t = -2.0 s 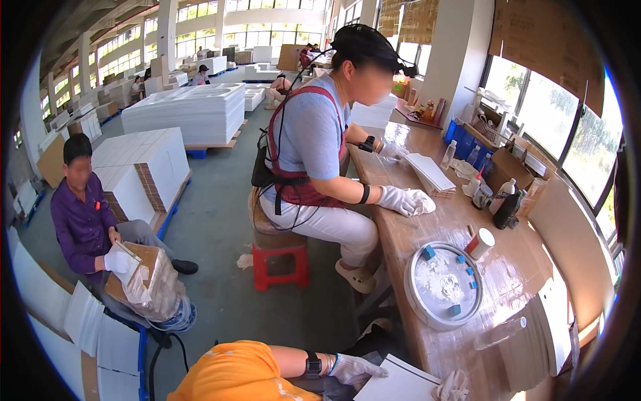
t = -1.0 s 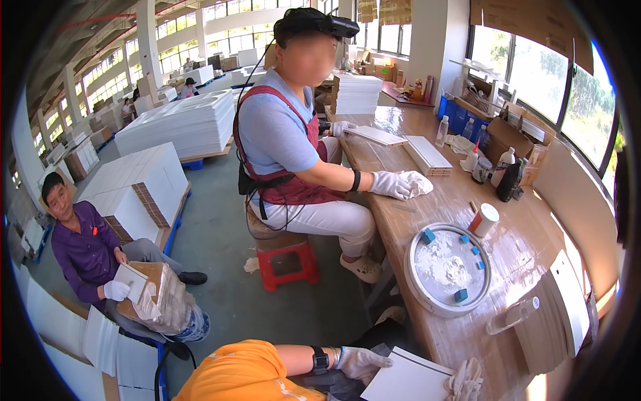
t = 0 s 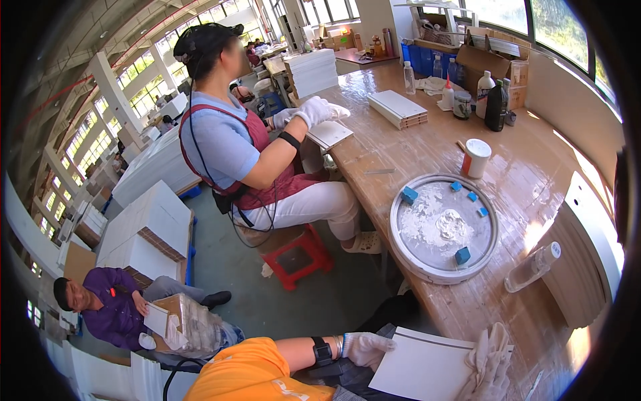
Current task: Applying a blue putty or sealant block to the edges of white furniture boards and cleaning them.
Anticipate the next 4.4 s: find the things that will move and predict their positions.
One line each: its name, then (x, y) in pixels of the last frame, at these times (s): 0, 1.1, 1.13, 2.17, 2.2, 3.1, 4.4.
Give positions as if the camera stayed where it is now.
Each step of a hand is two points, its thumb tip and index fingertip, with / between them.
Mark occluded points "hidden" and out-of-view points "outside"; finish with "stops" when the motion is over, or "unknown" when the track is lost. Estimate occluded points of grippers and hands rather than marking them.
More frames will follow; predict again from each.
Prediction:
right hand: (483, 359)/(495, 342) (484, 356)/(497, 337) (485, 356)/(498, 337) (489, 354)/(508, 330) (488, 355)/(506, 332) (486, 362)/(491, 345) unknown

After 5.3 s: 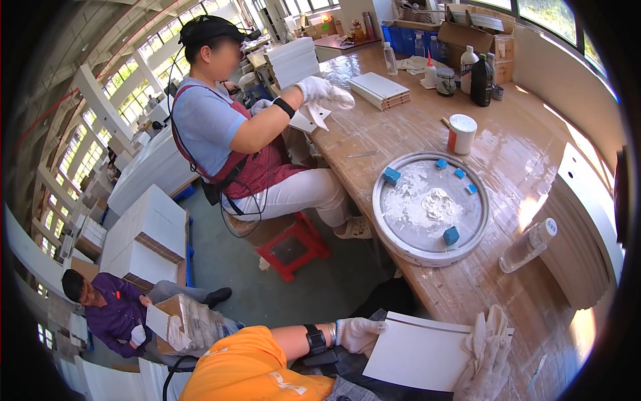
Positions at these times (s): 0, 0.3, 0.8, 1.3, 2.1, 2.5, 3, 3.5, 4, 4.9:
white grooved furniture board: (428, 354) (425, 354) (424, 355) (428, 352) (439, 356) (455, 354) (452, 347) (440, 386) (479, 367) (435, 364)
off-white glove used as a rag: (485, 332) (484, 332) (483, 330) (485, 326) (370, 391) (379, 367) (536, 346) (453, 358) (557, 328) (512, 335)
left hand: (384, 325)/(404, 337) (382, 326)/(403, 337) (376, 322)/(395, 336) (380, 308)/(408, 322) (395, 317)/(421, 325) (397, 337)/(413, 336) (403, 354)/(413, 340) (408, 390)/(435, 369) (405, 379)/(430, 368) (383, 355)/(391, 329)
right hand: (485, 348)/(505, 323) (484, 358)/(500, 335) (475, 367)/(496, 343) (477, 359)/(496, 335) outside/(379, 396) (384, 384)/(397, 359) (548, 345)/(568, 324) (455, 376)/(464, 362) (565, 331)/(564, 322) (515, 357)/(522, 342)

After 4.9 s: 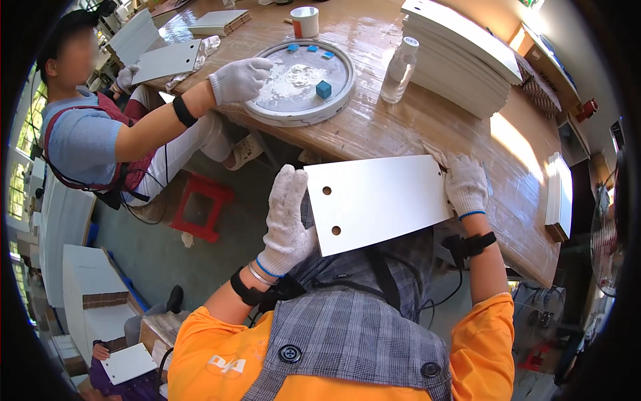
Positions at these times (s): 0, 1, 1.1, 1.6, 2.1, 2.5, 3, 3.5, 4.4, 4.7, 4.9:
white grooved furniture board: (381, 202) (370, 201) (367, 203) (370, 198) (364, 195) (338, 184) (333, 194) (334, 186) stops
off-white glove used as a rag: (437, 156) (416, 167) (379, 186) (395, 200) (473, 150) stops
blue putty applicator block: (324, 89) (324, 89) (324, 89) (324, 89) (324, 89) (324, 89) (323, 89) (406, 138) (422, 163) stops
left hand: (326, 216)/(312, 178) (310, 186)/(337, 182) (316, 191)/(336, 187) (313, 198)/(328, 194) (307, 216)/(315, 205) (294, 223)/(301, 211) (297, 224)/(308, 214) (291, 223)/(301, 213) (287, 222)/(296, 213) unknown
right hand: (453, 169)/(450, 156) (412, 187)/(411, 161) (390, 205)/(387, 181) (408, 219)/(410, 193) (482, 159)/(488, 134) (391, 124)/(397, 107) (323, 98)/(333, 81) (422, 138)/(395, 129) (422, 177)/(428, 151) stops

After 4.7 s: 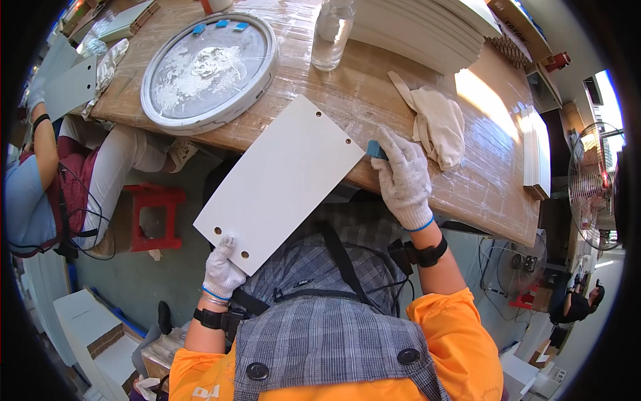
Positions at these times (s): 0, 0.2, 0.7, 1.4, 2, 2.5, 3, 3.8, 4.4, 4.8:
white grooved furniture board: (280, 182) (280, 182) (279, 182) (297, 203) stops
blue putty applicator block: (377, 149) (375, 151) (376, 148) (329, 112) (302, 125) (299, 130) (326, 115) (336, 113) (312, 123) (312, 122)
right hand: (379, 161)/(382, 131) (379, 161)/(382, 132) (380, 160)/(382, 130) (350, 114)/(330, 92) (330, 124)/(300, 110) (332, 125)/(304, 110) (354, 119)/(326, 99) (360, 116)/(341, 90) (341, 125)/(313, 102) (343, 125)/(312, 103)

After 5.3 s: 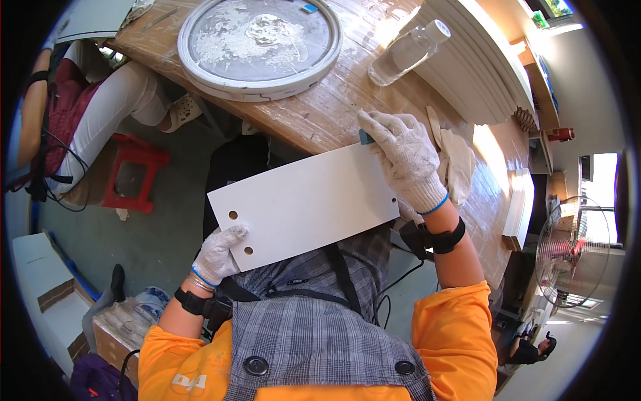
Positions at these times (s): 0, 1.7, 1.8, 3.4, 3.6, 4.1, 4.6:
white grooved furniture board: (309, 205) (309, 204) (308, 205) (322, 210) (322, 212) (321, 213) (322, 221)
blue putty applicator block: (367, 136) (430, 156) (430, 160) (456, 211) (450, 212) (449, 210) (439, 192)
left hand: (242, 230)/(255, 211) (234, 214)/(259, 207) (232, 214)/(257, 205) (267, 240)/(244, 199) (265, 243)/(252, 208) (260, 262)/(261, 217) (249, 261)/(265, 220)
right hand: (380, 146)/(365, 116) (437, 163)/(438, 136) (438, 167)/(438, 141) (467, 220)/(457, 197) (464, 220)/(452, 196) (463, 217)/(454, 194) (458, 197)/(438, 172)

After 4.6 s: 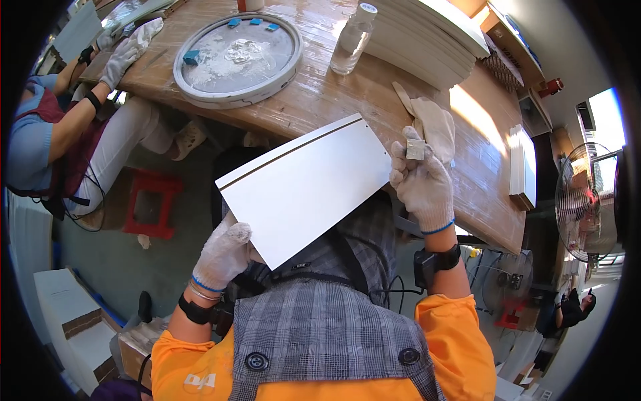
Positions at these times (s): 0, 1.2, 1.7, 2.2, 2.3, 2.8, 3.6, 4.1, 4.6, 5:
white grooved furniture board: (306, 189) (311, 217) (311, 218) (311, 217) (314, 216) (303, 195) (307, 188) (318, 171) (481, 113) (539, 182)
blue putty applicator block: (415, 149) (220, 171) (221, 169) (226, 166) (229, 166) (245, 121) (259, 77) stops
left hand: (242, 226)/(259, 199) (294, 225)/(298, 203) (295, 225)/(296, 201) (296, 226)/(294, 199) (298, 228)/(293, 198) (284, 222)/(284, 192) (268, 198)/(284, 198) (250, 189)/(265, 182) (413, 173)/(417, 165) (447, 209)/(443, 189)
right hand: (433, 149)/(409, 132) (249, 179)/(209, 183) (250, 180)/(211, 186) (269, 179)/(210, 180) (269, 179)/(211, 180) (268, 130)/(227, 107) (262, 122)/(258, 81) (440, 170)/(416, 171) (381, 226)/(406, 180) (519, 228)/(527, 223)

